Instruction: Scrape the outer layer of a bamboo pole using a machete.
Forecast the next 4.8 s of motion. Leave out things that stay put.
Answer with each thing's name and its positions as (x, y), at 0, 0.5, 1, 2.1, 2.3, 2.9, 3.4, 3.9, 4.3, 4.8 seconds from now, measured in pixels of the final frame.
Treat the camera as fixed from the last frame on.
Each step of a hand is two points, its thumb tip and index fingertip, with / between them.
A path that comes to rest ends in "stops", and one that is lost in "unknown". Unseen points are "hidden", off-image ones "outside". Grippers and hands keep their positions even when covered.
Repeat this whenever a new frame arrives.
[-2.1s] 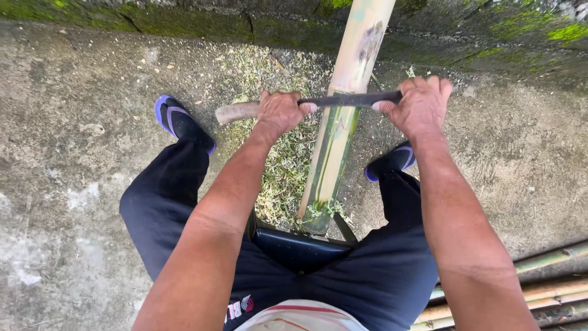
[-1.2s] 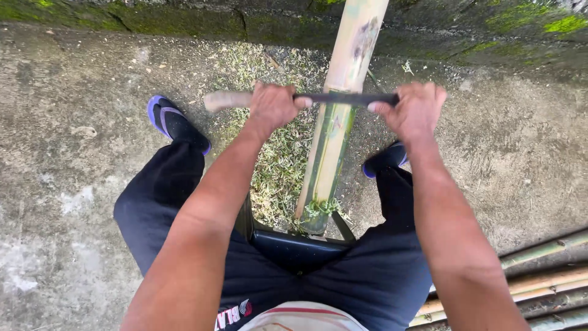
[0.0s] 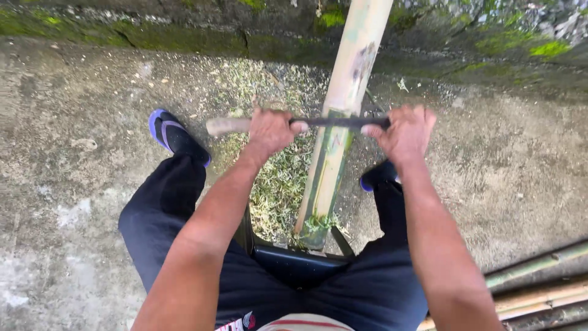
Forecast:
machete with wooden handle: (315, 122) (314, 118) (312, 98) (312, 124) (312, 116) (309, 121) (298, 204) (302, 159) (297, 186) (300, 171)
left hand: (305, 124)/(290, 130) (309, 115)/(289, 123) (306, 104)/(288, 111) (304, 119)/(286, 124) (304, 118)/(285, 124) (299, 121)/(284, 129) (284, 201)/(268, 203) (290, 162)/(271, 170) (288, 181)/(267, 189) (288, 175)/(270, 179)
right hand: (363, 136)/(384, 128) (364, 128)/(386, 117) (367, 114)/(389, 105) (361, 125)/(384, 115) (362, 123)/(383, 115) (358, 132)/(378, 122) (338, 211)/(358, 202) (344, 172)/(368, 159) (339, 196)/(361, 186) (341, 185)/(364, 177)

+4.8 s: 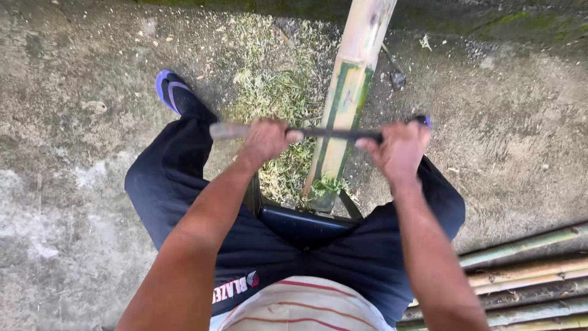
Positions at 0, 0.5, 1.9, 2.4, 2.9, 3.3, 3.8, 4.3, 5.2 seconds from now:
machete with wooden handle: (315, 132) (326, 86) (312, 151) (306, 170) (302, 191) (318, 166) (315, 172) (311, 189) (313, 180)
left hand: (303, 136)/(284, 141) (310, 90)/(295, 101) (304, 154)/(285, 155) (295, 178)/(283, 175) (292, 188)/(277, 185) (305, 173)/(290, 168) (307, 175)/(294, 171) (298, 191)/(289, 185) (305, 182)/(296, 176)
right hand: (357, 148)/(382, 141) (373, 101)/(398, 95) (357, 165)/(379, 154) (347, 189)/(369, 177) (345, 204)/(365, 194) (366, 179)/(379, 175) (364, 186)/(374, 182) (358, 199)/(368, 194) (362, 189)/(367, 187)

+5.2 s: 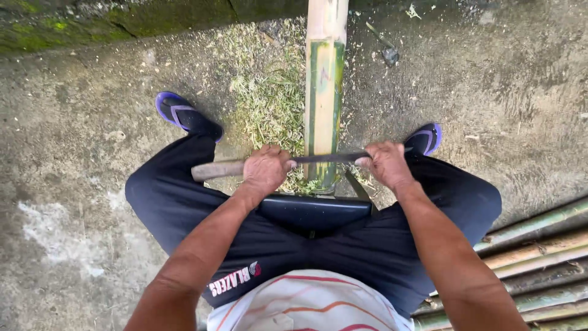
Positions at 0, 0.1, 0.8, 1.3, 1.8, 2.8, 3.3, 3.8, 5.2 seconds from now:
machete with wooden handle: (303, 160) (300, 140) (298, 172) (296, 161) (295, 136) (297, 168) (302, 138) (298, 157) (302, 154)
left hand: (293, 163)/(285, 159) (289, 156)/(283, 151) (283, 170)/(277, 168) (283, 158)/(276, 156) (280, 150)/(277, 147) (280, 166)/(278, 169) (289, 149)/(287, 146) (289, 157)/(287, 152) (286, 160)/(283, 156)
right hand: (356, 161)/(361, 158) (356, 156)/(363, 152) (352, 174)/(360, 167) (352, 160)/(363, 156) (349, 151)/(361, 145) (348, 170)/(358, 164) (358, 144)/(366, 138) (358, 156)/(364, 153) (350, 163)/(360, 154)

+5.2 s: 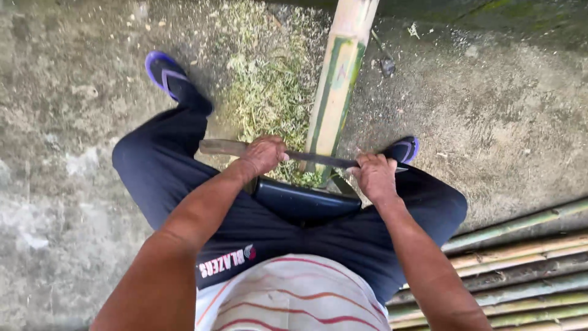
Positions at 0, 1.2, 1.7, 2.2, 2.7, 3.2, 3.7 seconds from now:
machete with wooden handle: (303, 156) (304, 179) (306, 161) (306, 151) (309, 144) (304, 162) (303, 165)
left hand: (287, 161)/(284, 157) (281, 172)/(282, 173) (285, 159)/(282, 161) (288, 156)/(290, 153) (299, 158)/(299, 154) (292, 173)/(293, 166) (292, 175)/(292, 169)
right hand: (349, 169)/(358, 162) (349, 182)/(357, 173) (355, 168)/(361, 162) (357, 155)/(364, 146) (362, 151)/(368, 141) (360, 165)/(368, 156) (358, 177)/(366, 165)

